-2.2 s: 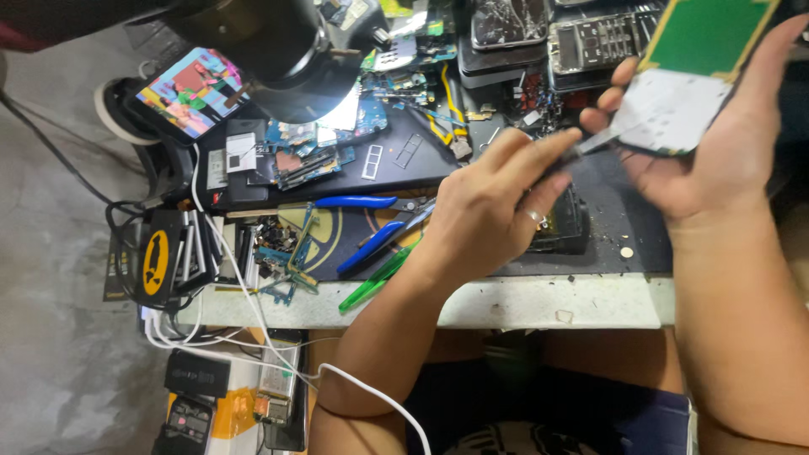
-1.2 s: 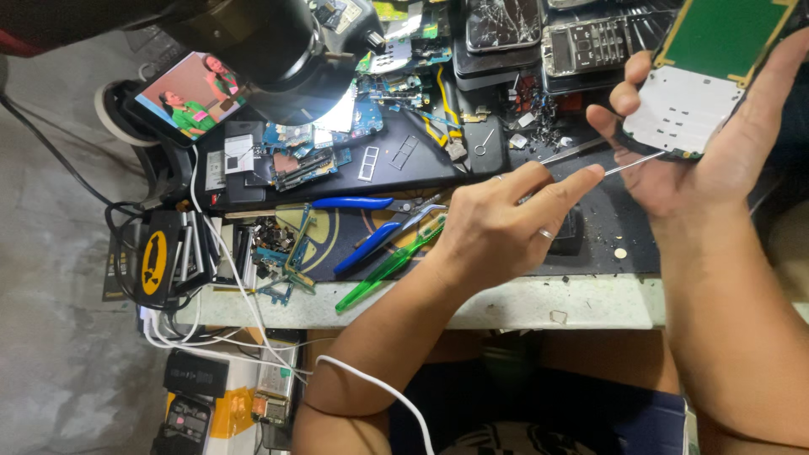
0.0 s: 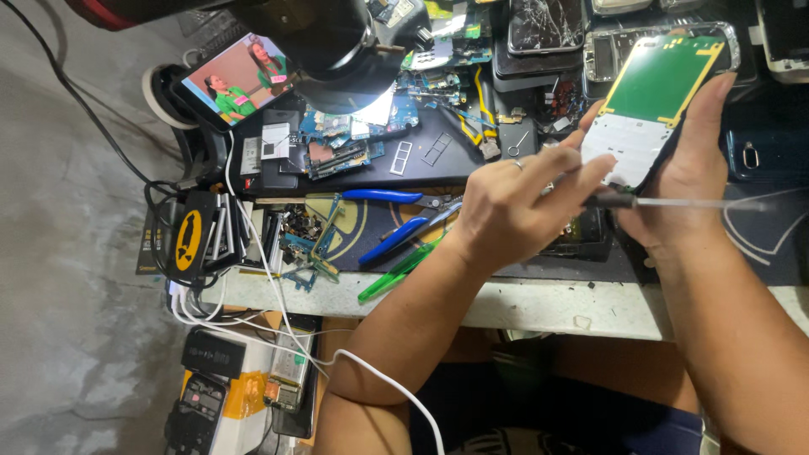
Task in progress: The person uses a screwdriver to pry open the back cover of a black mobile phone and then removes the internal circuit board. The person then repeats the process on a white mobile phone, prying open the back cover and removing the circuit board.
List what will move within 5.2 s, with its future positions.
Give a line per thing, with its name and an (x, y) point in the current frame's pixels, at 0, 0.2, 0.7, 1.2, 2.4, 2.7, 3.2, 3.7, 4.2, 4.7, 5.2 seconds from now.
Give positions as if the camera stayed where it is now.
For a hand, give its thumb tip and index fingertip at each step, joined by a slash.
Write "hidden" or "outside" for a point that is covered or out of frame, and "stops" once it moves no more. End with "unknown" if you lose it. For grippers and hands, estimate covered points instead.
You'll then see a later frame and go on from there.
green phone circuit board: (647, 111) (641, 118) (597, 107) (553, 80) (591, 74) (555, 70) (551, 82) (615, 87) (635, 95) (628, 124) (685, 111)
black phone housing: (673, 142) (664, 151) (632, 135) (648, 123) (734, 108) (758, 121) (541, 225) stops
black-handled screwdriver: (626, 201) (646, 230) (605, 199) (456, 96) (490, 97) (458, 99) (458, 95) (516, 114) (553, 135) (560, 144) (486, 132)
left hand: (584, 186)/(609, 154) (591, 187)/(605, 170) (555, 163)/(558, 138) (495, 113)/(494, 109) (515, 131)/(520, 127) (496, 124)/(496, 123) (499, 123)/(498, 119) (540, 145)/(541, 143) (564, 166)/(562, 162) (568, 172)/(564, 169) (492, 145)/(480, 130)
right hand: (737, 100)/(625, 113) (729, 96)/(619, 112) (686, 86)/(625, 98) (740, 82)/(621, 115) (773, 100)/(725, 97) (774, 112)/(745, 98) (523, 219)/(531, 184) (624, 128)/(623, 98) (659, 97)/(639, 89) (654, 108)/(638, 92) (726, 81)/(672, 87)

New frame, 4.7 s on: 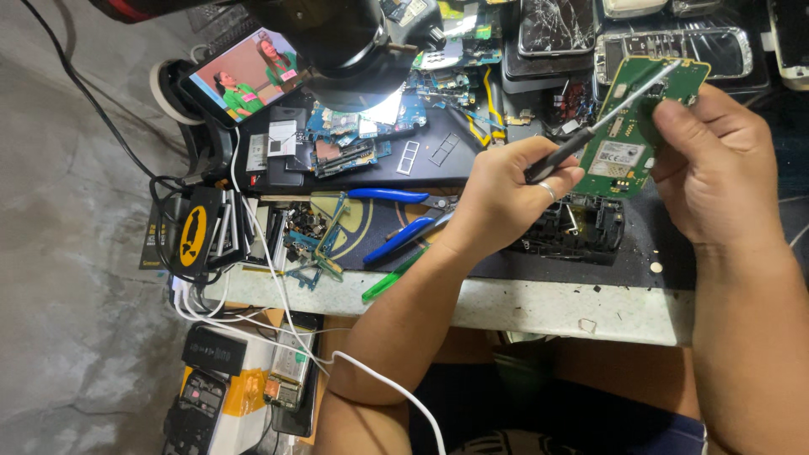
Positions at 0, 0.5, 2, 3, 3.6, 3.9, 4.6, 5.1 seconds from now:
green phone circuit board: (640, 126) (697, 116) hidden hidden (625, 151) (605, 164) (603, 168) (601, 170)
black-handled screwdriver: (571, 145) (495, 136) (366, 259) stops
flat metal pry tool: (640, 154) (640, 154) (640, 154) (630, 101) (473, 127) (479, 130) (494, 148) (495, 149)
left hand: (578, 174)/(573, 171) (503, 144)/(491, 129) (495, 239)/(505, 209) (610, 112)/(613, 100) (540, 132)/(538, 124) (561, 141)/(550, 128) (565, 151)/(560, 139) (565, 152)/(559, 139)
right hand: (667, 111)/(651, 95) (740, 86)/(685, 91) (741, 97)/(695, 100) (750, 71)/(675, 72) (689, 77)/(595, 92) (657, 101)/(585, 124) (660, 108)/(592, 128) (657, 111)/(578, 135)

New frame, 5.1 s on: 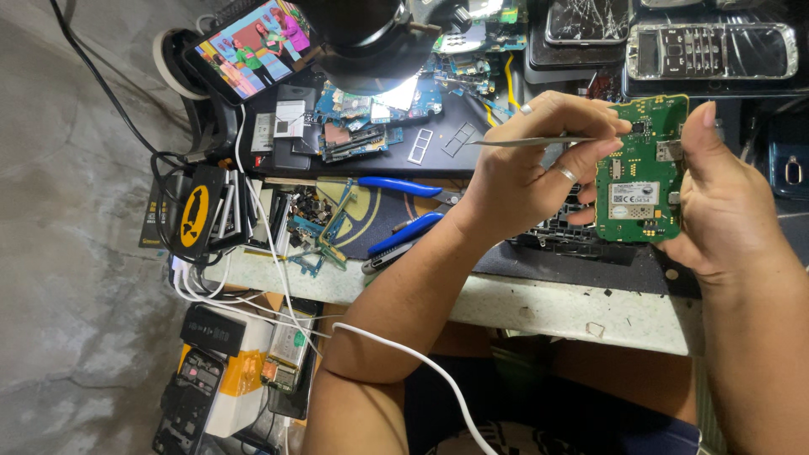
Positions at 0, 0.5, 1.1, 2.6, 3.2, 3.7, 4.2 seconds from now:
flat metal pry tool: (546, 142) (552, 178) (560, 189) (577, 268) (531, 202) (618, 189) (559, 135)
left hand: (609, 149)/(604, 135) (624, 155)/(620, 147) (624, 164)/(618, 159) (635, 173)/(621, 182) (623, 165)/(607, 162) (629, 157)/(630, 115) (613, 134)/(606, 121)
right hand: (713, 109)/(616, 131) (715, 112)/(644, 127) (702, 118)/(638, 143) (719, 105)/(636, 118) (716, 102)/(646, 112) (688, 116)/(632, 131) (700, 114)/(626, 133)

